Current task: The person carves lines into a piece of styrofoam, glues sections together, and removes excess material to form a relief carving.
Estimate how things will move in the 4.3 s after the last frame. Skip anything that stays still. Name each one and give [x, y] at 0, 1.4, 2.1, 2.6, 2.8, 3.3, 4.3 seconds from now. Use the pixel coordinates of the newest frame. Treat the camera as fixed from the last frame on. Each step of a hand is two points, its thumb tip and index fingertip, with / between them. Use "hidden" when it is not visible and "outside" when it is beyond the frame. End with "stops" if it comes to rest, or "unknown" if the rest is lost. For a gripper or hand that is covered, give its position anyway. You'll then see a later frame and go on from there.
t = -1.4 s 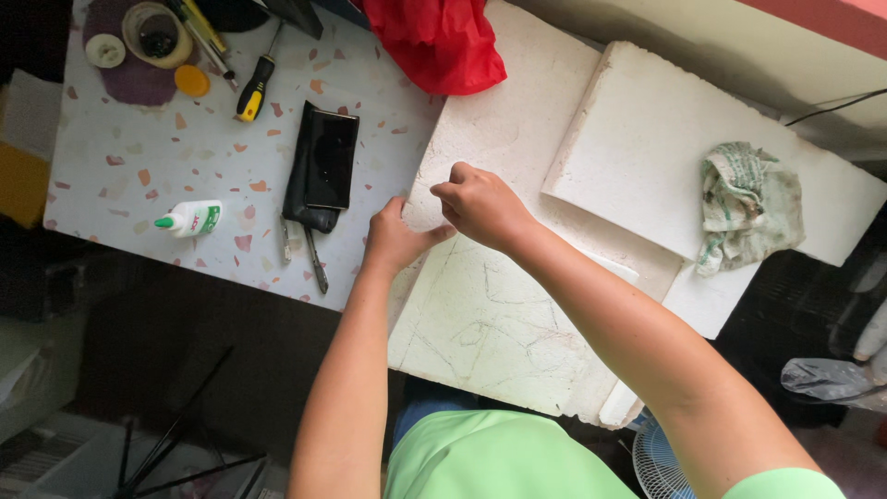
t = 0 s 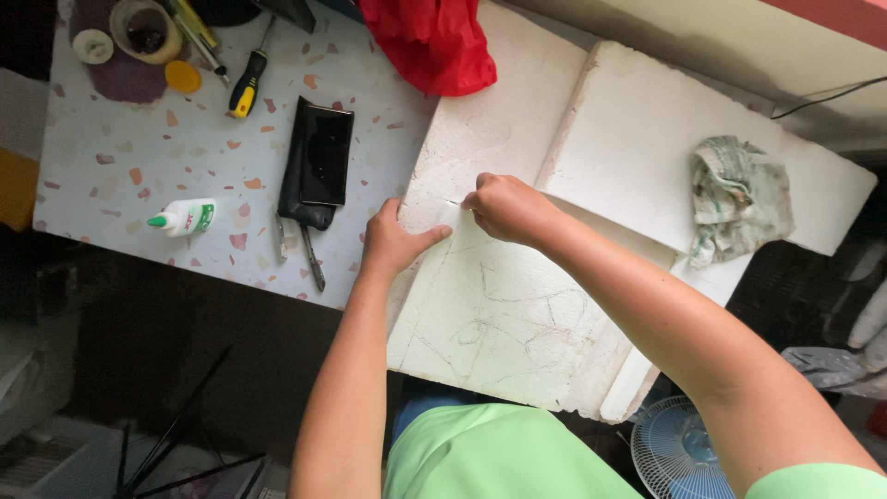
thin metal cutter blade: [455, 204] [421, 192] [458, 211] [458, 216] [461, 217] [494, 220] [479, 220]
left hand: [449, 232]/[409, 208] [445, 235]/[409, 210] [446, 241]/[407, 215] [447, 241]/[406, 191] [446, 241]/[406, 190] [450, 239]/[411, 186] [448, 243]/[412, 199]
right hand: [479, 211]/[475, 211] [441, 209]/[441, 212] [483, 218]/[482, 221] [486, 226]/[484, 225] [486, 224]/[487, 224] [512, 220]/[507, 215] [504, 225]/[496, 225]

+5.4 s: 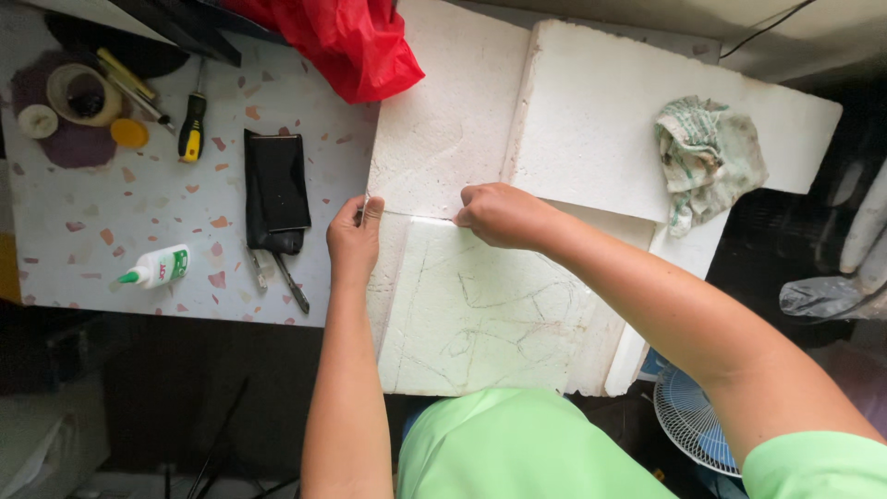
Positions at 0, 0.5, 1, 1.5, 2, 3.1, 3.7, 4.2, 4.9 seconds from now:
sketched styrofoam panel with backing: [480, 308] [475, 312] [475, 314] [473, 317] [477, 321] [473, 309] [481, 309] [483, 333] [390, 284]
thin metal cutter blade: [448, 220] [444, 224] [447, 226] [495, 233] hidden hidden [572, 269] [581, 269] [607, 266]
left hand: [375, 198]/[375, 203] [422, 248]/[367, 206] [422, 244]/[373, 207] [419, 248]/[372, 210] [416, 249]/[372, 210] [412, 238]/[378, 205] [410, 236]/[370, 222] [432, 259]/[370, 242] [268, 255]/[226, 249]
right hand: [469, 223]/[471, 226] [464, 229]/[465, 229] [472, 230]/[467, 231] [518, 238]/[512, 239] [566, 246]/[561, 248] [637, 244]/[630, 247] [582, 289]/[578, 273] [587, 290]/[585, 273] [616, 289]/[607, 274]

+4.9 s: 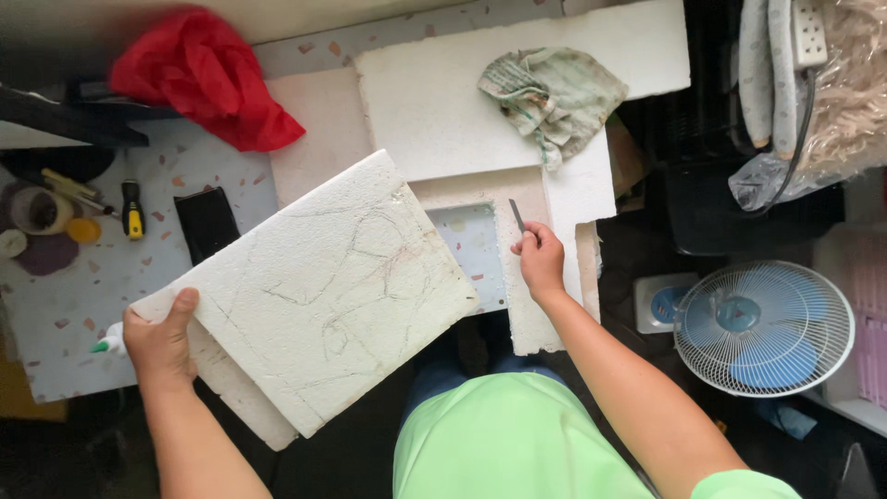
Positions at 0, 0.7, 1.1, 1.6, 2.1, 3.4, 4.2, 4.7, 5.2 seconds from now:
sketched styrofoam panel with backing: [322, 291] [367, 300] [369, 304] [386, 304] [401, 295] [398, 277] [396, 249] [396, 250] [399, 257]
thin metal cutter blade: [517, 216] [475, 177] [543, 254] [573, 313] [564, 298] [502, 254] [489, 243] [488, 248] [514, 228]
large off-white styrofoam sheet: [346, 146] [346, 146] [346, 146] [366, 175] [371, 156] [366, 140] stops
left hand: [190, 291]/[157, 297] [254, 284]/[222, 291] [273, 280]/[239, 283] [298, 260]/[269, 262] [331, 247]/[302, 242] [313, 298]/[279, 291] [342, 287]/[315, 273] [342, 288]/[314, 274] [343, 289]/[300, 271]
right hand: [529, 233]/[522, 224] [482, 192]/[481, 186] [545, 267]/[544, 263] [569, 328]/[573, 323] [562, 314]/[567, 310] [502, 269]/[501, 264] [499, 261]/[496, 256] [499, 266]/[497, 263] [520, 250]/[521, 244]

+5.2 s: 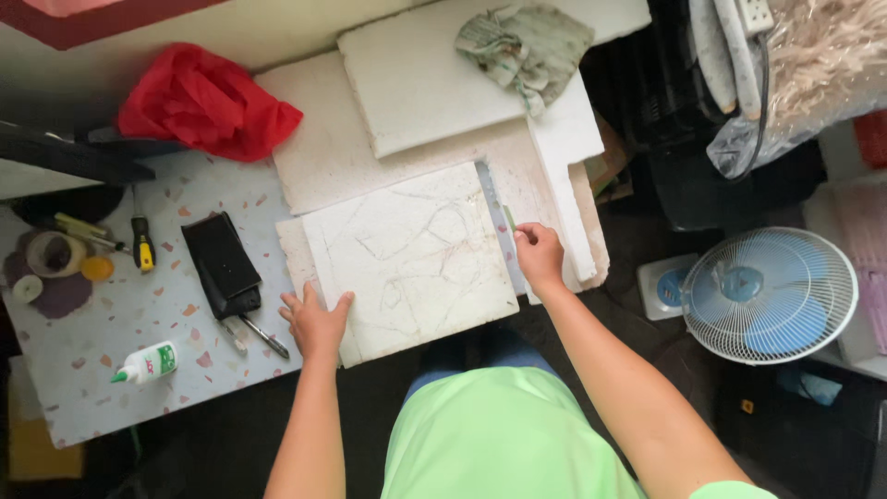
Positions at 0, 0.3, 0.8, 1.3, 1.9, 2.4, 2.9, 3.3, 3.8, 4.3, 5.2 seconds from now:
thin metal cutter blade: [509, 219] [482, 172] [445, 96] stops
left hand: [351, 294]/[308, 283] [387, 271]/[357, 249] [411, 243]/[393, 210] [413, 244]/[396, 211] [422, 207]/[406, 180] [419, 212]/[402, 191] [421, 214]/[401, 192] [420, 214]/[400, 192] [347, 247]/[314, 238] [349, 283]/[313, 274] [347, 282]/[313, 273]
right hand: [516, 237]/[517, 232] [488, 190]/[487, 184] [448, 119]/[447, 103] [410, 229]/[410, 195] [459, 213]/[475, 180] [469, 297]/[481, 270] [458, 281]/[460, 258] [454, 281]/[457, 258] [454, 269]/[467, 240] [439, 257]/[458, 215] [439, 259]/[457, 216]

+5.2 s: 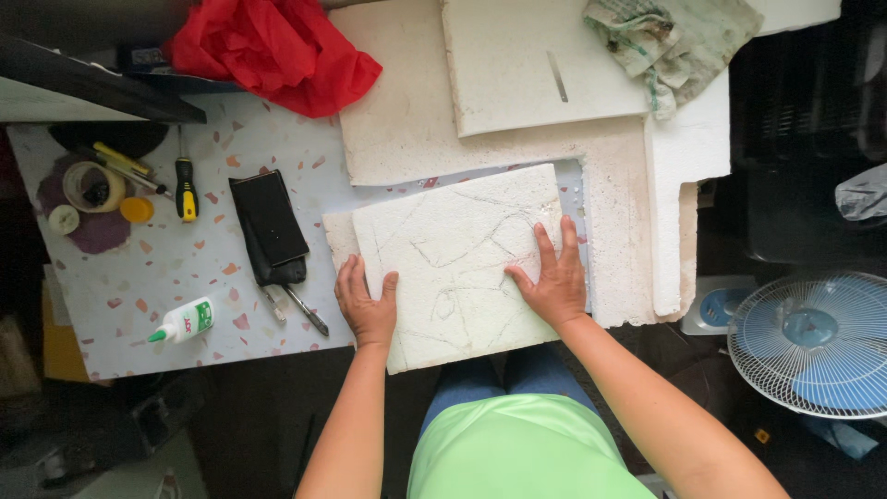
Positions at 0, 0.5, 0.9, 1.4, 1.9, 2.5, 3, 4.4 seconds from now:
sketched styrofoam panel with backing: [457, 266] [457, 267] [459, 269] [457, 270] [457, 270] [457, 270] [457, 270] [478, 205]
left hand: [399, 275]/[363, 259] [401, 276]/[363, 258] [388, 271]/[356, 257] [457, 259]/[429, 223] [456, 260]/[428, 223] [456, 258]/[428, 221] [427, 336]/[418, 319] [426, 323]/[404, 305]
right hand: [505, 270]/[536, 226] [505, 272]/[536, 228] [541, 258]/[559, 220] [483, 242]/[493, 199] [481, 242]/[491, 197] [484, 239]/[492, 195] [565, 286]/[562, 272] [629, 247]/[606, 214]

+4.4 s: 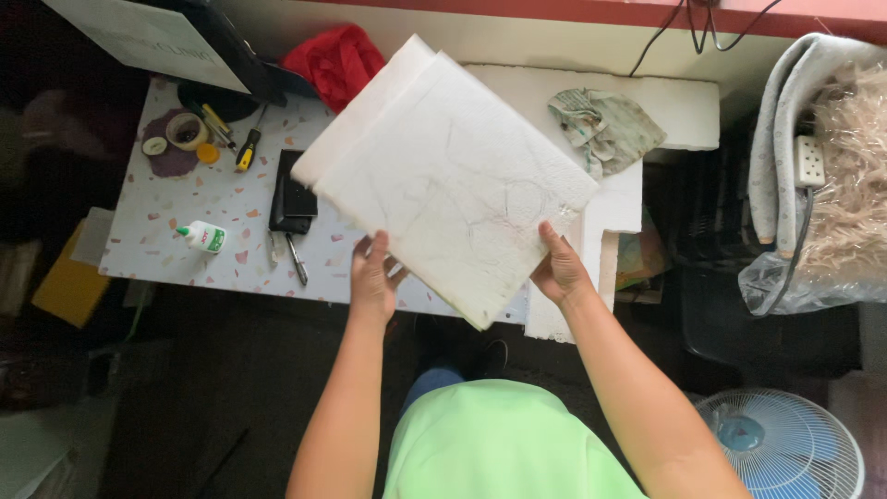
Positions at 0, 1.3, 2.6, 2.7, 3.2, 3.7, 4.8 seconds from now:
sketched styrofoam panel with backing: [448, 184] [431, 178] [478, 185] [471, 171] [459, 164] [434, 183] [384, 207]
left hand: [387, 227]/[376, 230] [368, 188]/[364, 182] [410, 225]/[394, 167] [411, 216]/[387, 154] [406, 194]/[388, 163] [383, 232]/[362, 188] [331, 231]/[325, 229]
right hand: [538, 222]/[532, 210] [521, 207]/[512, 216] [575, 211]/[562, 234] [570, 206]/[537, 218] [532, 218]/[524, 248] [510, 220]/[511, 241] [457, 230]/[468, 253]

